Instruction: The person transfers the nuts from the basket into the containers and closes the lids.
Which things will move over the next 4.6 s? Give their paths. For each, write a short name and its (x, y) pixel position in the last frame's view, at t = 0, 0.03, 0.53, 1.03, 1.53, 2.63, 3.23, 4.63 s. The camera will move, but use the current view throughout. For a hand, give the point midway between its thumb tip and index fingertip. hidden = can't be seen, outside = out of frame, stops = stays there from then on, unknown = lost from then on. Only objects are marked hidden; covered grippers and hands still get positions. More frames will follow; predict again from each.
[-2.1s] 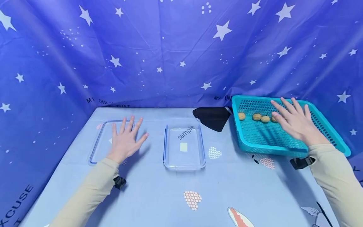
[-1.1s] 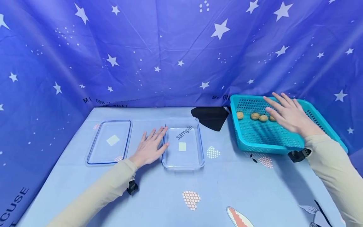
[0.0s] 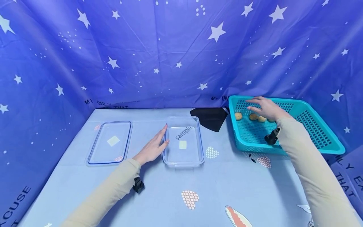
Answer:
light brown walnut: (238, 116) (238, 116) (238, 116) (238, 116) (239, 120) (243, 108) (238, 106) (196, 118)
right hand: (250, 105) (250, 106) (244, 113) (241, 117) (240, 120) (245, 107) (239, 105) (195, 118)

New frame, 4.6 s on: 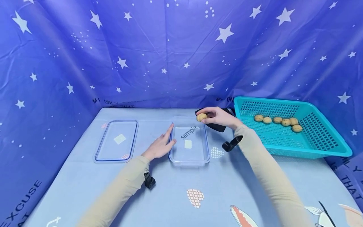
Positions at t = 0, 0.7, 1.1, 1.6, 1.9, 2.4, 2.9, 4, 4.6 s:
light brown walnut: (202, 117) (186, 122) (182, 124) (179, 132) stops
right hand: (201, 118) (185, 122) (181, 124) (184, 123) (187, 122) (191, 120) (200, 113) (228, 110) (241, 108)

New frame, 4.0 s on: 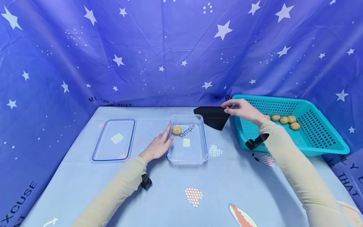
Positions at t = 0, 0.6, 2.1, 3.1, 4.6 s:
light brown walnut: (257, 116) (257, 116) (256, 115) (248, 117) (240, 109)
right hand: (226, 108) (240, 106) (259, 110) (251, 116) (243, 107)

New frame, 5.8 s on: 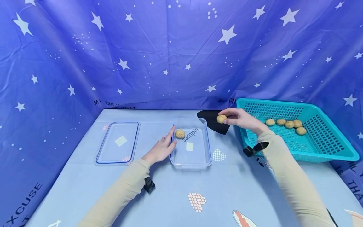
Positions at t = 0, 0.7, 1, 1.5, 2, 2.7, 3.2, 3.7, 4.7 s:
light brown walnut: (222, 119) (207, 122) (200, 124) (191, 125) (192, 131) stops
right hand: (224, 118) (209, 122) (202, 124) (195, 123) (198, 124) (209, 121) (221, 118) (234, 116) (255, 107)

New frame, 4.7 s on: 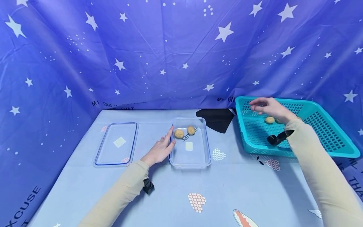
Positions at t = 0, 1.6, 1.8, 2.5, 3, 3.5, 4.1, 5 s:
light brown walnut: (270, 120) (269, 120) (269, 120) (261, 123) (258, 116) (255, 110) (251, 107) (231, 113)
right hand: (254, 106) (272, 115) (271, 117) (263, 122) (260, 115) (258, 108) (254, 106) (234, 113)

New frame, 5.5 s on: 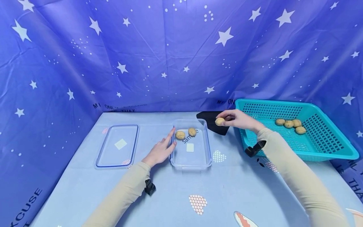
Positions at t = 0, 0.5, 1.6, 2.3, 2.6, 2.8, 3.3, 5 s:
light brown walnut: (220, 122) (208, 128) (199, 136) stops
right hand: (222, 121) (210, 128) (209, 125) (222, 118) (228, 116) (234, 115) (245, 112) unknown

